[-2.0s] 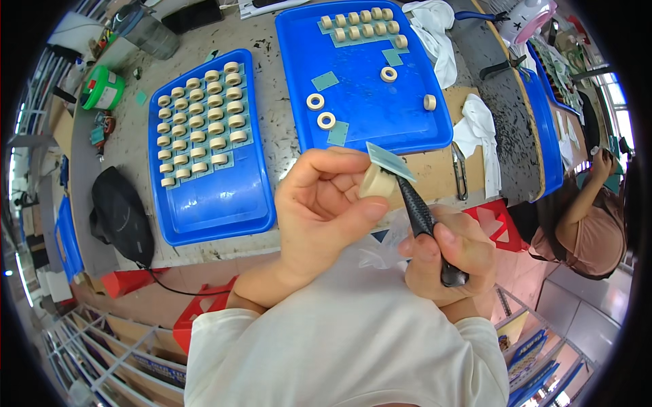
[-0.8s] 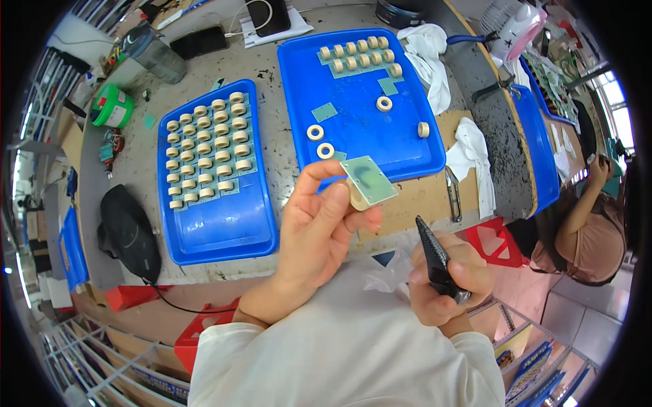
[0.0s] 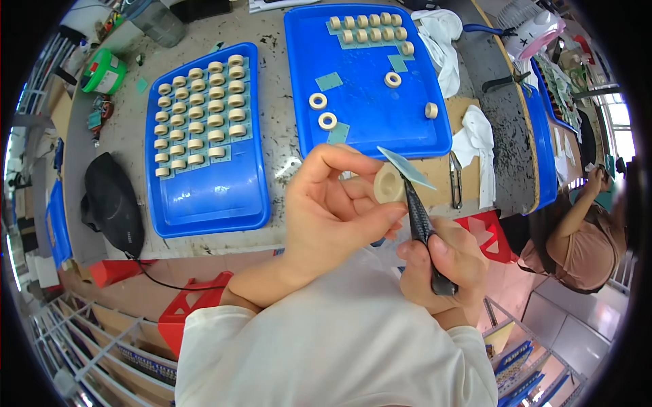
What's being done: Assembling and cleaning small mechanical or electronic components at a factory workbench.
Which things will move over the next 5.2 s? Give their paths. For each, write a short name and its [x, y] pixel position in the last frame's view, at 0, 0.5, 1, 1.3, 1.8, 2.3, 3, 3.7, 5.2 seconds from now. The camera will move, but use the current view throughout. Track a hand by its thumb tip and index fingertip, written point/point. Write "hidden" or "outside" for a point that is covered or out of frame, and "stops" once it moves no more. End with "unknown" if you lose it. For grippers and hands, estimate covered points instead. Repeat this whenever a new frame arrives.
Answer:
black cone-shaped glue piping bag: [421, 226] [426, 234] [432, 229] [459, 251] [473, 229] [479, 225] [481, 214] [487, 198] [441, 245]
cream ring on green board: [394, 180] [402, 188] [409, 191] [396, 177] [237, 170] [240, 152] hidden hidden [242, 148]
cream ring on green board: [407, 49] [407, 49] [407, 49] [407, 49] [407, 49] [407, 49] [407, 47] [407, 44] [390, 200]
left hand: [393, 210]/[369, 166] [387, 210]/[380, 173] [380, 195]/[400, 185] [380, 184]/[389, 173] [246, 176]/[232, 170] [245, 155]/[232, 151] [394, 66]/[388, 54] [417, 64]/[415, 35] [400, 233]/[380, 181]
right hand: [391, 249]/[429, 240] [394, 253]/[436, 248] [399, 252]/[441, 249] [433, 268]/[470, 257] [478, 247]/[487, 231] [483, 242]/[494, 229] [495, 231]/[499, 199] [473, 193]/[498, 189] [409, 263]/[459, 256]

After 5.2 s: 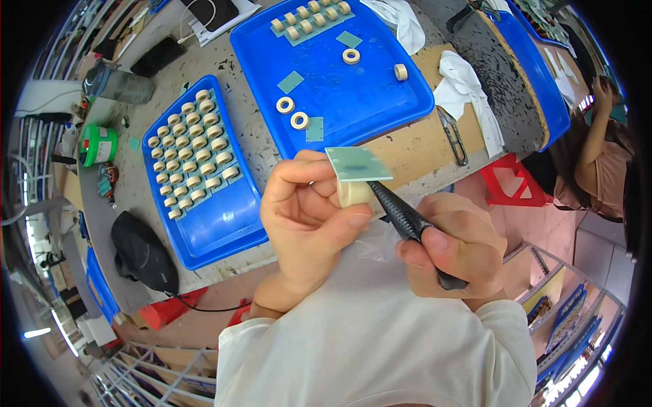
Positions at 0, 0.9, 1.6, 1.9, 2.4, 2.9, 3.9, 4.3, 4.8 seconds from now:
black cone-shaped glue piping bag: [410, 222] [409, 214] [452, 237] [429, 225] [412, 206] [414, 206] [450, 221] [409, 201] [407, 199]
cream ring on green board: [356, 183] [354, 182] [348, 145] [360, 150] [370, 166] [372, 166] [363, 159] [358, 168] [359, 167]
left hand: [370, 217]/[326, 170] [331, 210]/[349, 170] [317, 152]/[323, 134] [357, 181]/[339, 136] [380, 199]/[342, 156] [365, 188]/[357, 157] [374, 181]/[338, 148] [367, 188]/[334, 168] [370, 186]/[340, 167]
right hand: [384, 248]/[426, 232] [391, 240]/[434, 227] [423, 282]/[475, 243] [393, 256]/[449, 233] [392, 230]/[427, 220] [391, 228]/[430, 219] [434, 242]/[474, 234] [395, 220]/[424, 218] [396, 220]/[416, 212]

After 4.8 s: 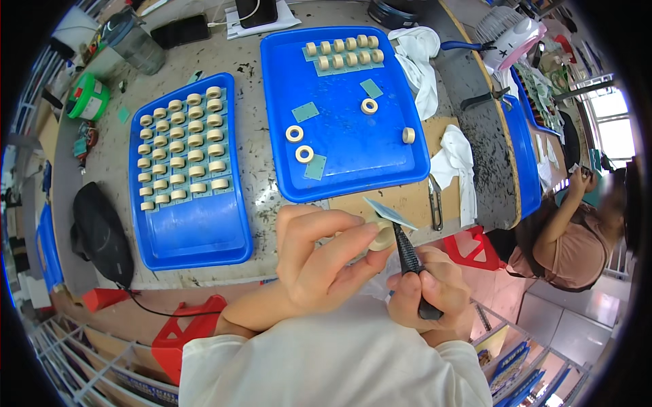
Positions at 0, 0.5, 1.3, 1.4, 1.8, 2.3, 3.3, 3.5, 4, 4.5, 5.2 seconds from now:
black cone-shaped glue piping bag: [410, 260] [436, 241] [434, 220] [442, 175] [452, 106] [438, 102] [410, 104] [413, 105] [405, 108] [412, 110] [441, 153]
cream ring on green board: [383, 229] [179, 218] [149, 220] stops
cream ring on green board: [337, 61] [337, 61] [337, 61] [337, 61] [337, 61] [347, 55] [315, 137] [344, 130] outside [468, 76] [362, 198]
left hand: [375, 241]/[371, 226] [187, 225]/[173, 218] [155, 217]/[139, 214] [152, 213]/[135, 209] [310, 106]/[310, 85] [343, 64]/[346, 48] [311, 165]/[302, 130] [338, 149]/[339, 123] outside [455, 93]/[447, 65] [356, 230]/[340, 184]
right hand: [391, 274]/[421, 275] [450, 263]/[452, 258] [458, 234]/[446, 204] [481, 184]/[465, 146] [453, 104]/[446, 90] [454, 105]/[444, 86] [419, 99]/[410, 103] [425, 97]/[411, 102] [412, 104]/[404, 91] [417, 102]/[408, 101] [436, 151]/[447, 132]

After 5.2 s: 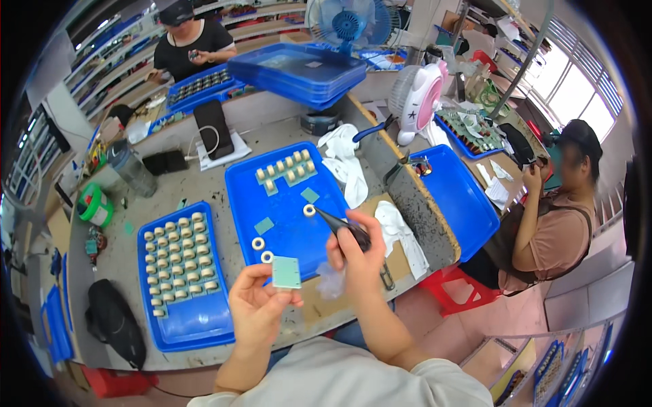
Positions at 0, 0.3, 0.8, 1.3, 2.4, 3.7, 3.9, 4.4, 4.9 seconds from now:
black cone-shaped glue piping bag: [348, 231] [367, 299] [326, 317] [327, 317] [348, 330] [326, 313] [329, 313] [331, 313] [357, 315]
cream ring on green board: [286, 274] [298, 285] [292, 296] [293, 294] [297, 284] [295, 293] [296, 293] [304, 296] [298, 288]
left hand: [288, 294]/[274, 268] [306, 301]/[289, 282] [311, 315]/[284, 292] [306, 313]/[284, 289] [289, 299]/[290, 286] [310, 312]/[284, 287] [310, 314]/[286, 288] [295, 301]/[313, 288] [292, 292]/[300, 285]
right hand: [343, 231]/[350, 214] [352, 308]/[376, 294] [318, 333]/[328, 319] [317, 332]/[330, 321] [341, 345]/[360, 329] [316, 332]/[329, 322] [319, 332]/[333, 322] [321, 329]/[337, 322] [355, 330]/[365, 318]

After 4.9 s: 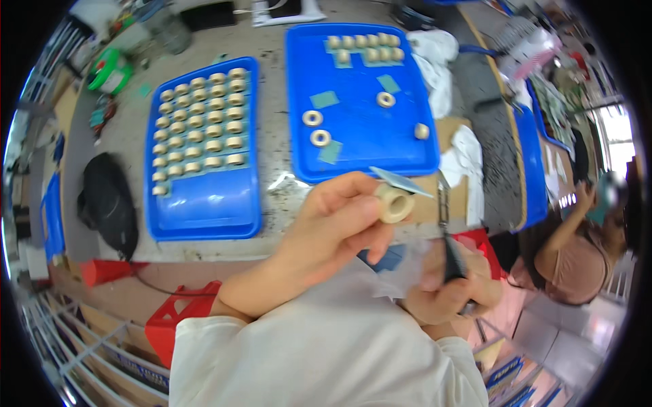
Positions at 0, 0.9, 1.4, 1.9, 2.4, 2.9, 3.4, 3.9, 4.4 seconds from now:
black cone-shaped glue piping bag: [453, 263] [463, 209] [472, 226] [484, 236] [490, 228] [498, 220] [506, 211] stops
cream ring on green board: [395, 198] [181, 186] stops
left hand: [377, 199]/[389, 192] [186, 188]/[174, 181] [324, 281]/[313, 260] [470, 302]/[471, 187] [533, 189]/[503, 84] [535, 195]/[506, 97] [510, 235]/[476, 127] [497, 287]/[461, 163] outside/[385, 292]
right hand: [444, 282]/[460, 270] [478, 217]/[476, 222] [486, 236]/[487, 237] [486, 258]/[502, 247] [496, 235]/[499, 244] [503, 228]/[509, 234] [511, 220]/[516, 226] stops

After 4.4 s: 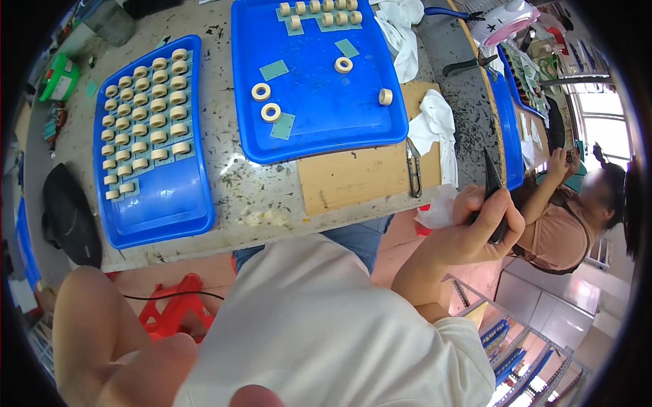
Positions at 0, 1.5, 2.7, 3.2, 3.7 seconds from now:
black cone-shaped glue piping bag: [493, 184] [485, 184] [477, 176] [501, 173] [559, 108]
left hand: outside/[352, 317] outside/[383, 345] [452, 223]/[390, 189] [446, 268]/[376, 239] [569, 258]/[529, 222]
right hand: [498, 193]/[504, 200] [489, 191]/[496, 199] [476, 180]/[486, 186] [512, 177]/[511, 182] [564, 112]/[563, 104]

